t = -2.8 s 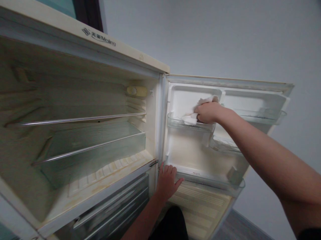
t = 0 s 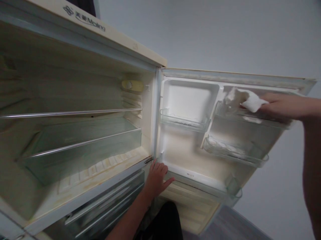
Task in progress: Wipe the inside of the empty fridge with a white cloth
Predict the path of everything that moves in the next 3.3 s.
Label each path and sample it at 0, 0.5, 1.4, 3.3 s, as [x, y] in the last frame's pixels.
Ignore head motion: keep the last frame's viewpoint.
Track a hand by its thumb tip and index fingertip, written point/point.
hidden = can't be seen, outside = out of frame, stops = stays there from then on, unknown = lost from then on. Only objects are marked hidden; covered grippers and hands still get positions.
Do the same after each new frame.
white cloth: [245, 101] [246, 107] [249, 109] [230, 137]
right hand: [247, 109]/[244, 114] [253, 111]/[249, 113] [258, 111]/[251, 110] [228, 137]/[231, 132]

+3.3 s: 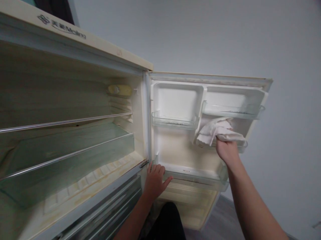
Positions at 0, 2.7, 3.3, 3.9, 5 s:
white cloth: [217, 131] hidden [212, 127] [215, 131] [208, 134]
left hand: [171, 176]/[165, 175] [169, 175]/[163, 174] [170, 176]/[164, 175] [171, 177]/[166, 176] [178, 167]/[171, 168]

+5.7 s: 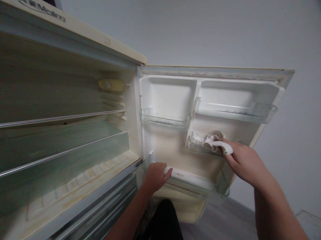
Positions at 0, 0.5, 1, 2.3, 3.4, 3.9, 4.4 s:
white cloth: [215, 142] [193, 142] [222, 145] [189, 165] [208, 153] [156, 193] [135, 202]
upper fridge door: [197, 129] [197, 129] [197, 129] [198, 129] [197, 128] [199, 137] [199, 137]
left hand: [170, 169]/[166, 171] [171, 169]/[165, 171] [171, 169]/[165, 171] [170, 170]/[165, 171] [172, 186]/[171, 174] [160, 212]/[157, 184] [140, 210]/[142, 193]
right hand: [222, 150]/[215, 145] [181, 168]/[180, 149] [225, 159]/[221, 158] [197, 159]/[188, 155] [220, 159]/[219, 149] [166, 203]/[157, 192] [130, 225]/[136, 193]

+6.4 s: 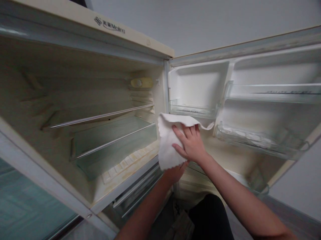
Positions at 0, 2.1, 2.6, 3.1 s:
white cloth: [174, 139] [188, 140] [233, 157] hidden
left hand: [186, 157]/[185, 161] [193, 163]/[185, 160] [193, 163]/[185, 161] [195, 161]/[188, 160]
right hand: [174, 142]/[175, 127] [191, 152]/[189, 149] [239, 164]/[238, 168] unknown

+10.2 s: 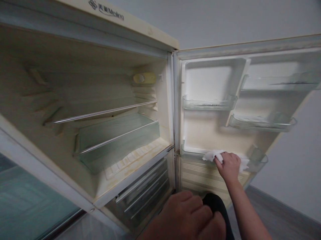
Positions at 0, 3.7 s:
white cloth: [221, 158] [204, 165]
upper fridge door: [236, 110] [106, 101]
left hand: [220, 220]/[217, 206] [80, 194]/[27, 202]
right hand: [215, 156]/[219, 158] [211, 163]/[209, 158]

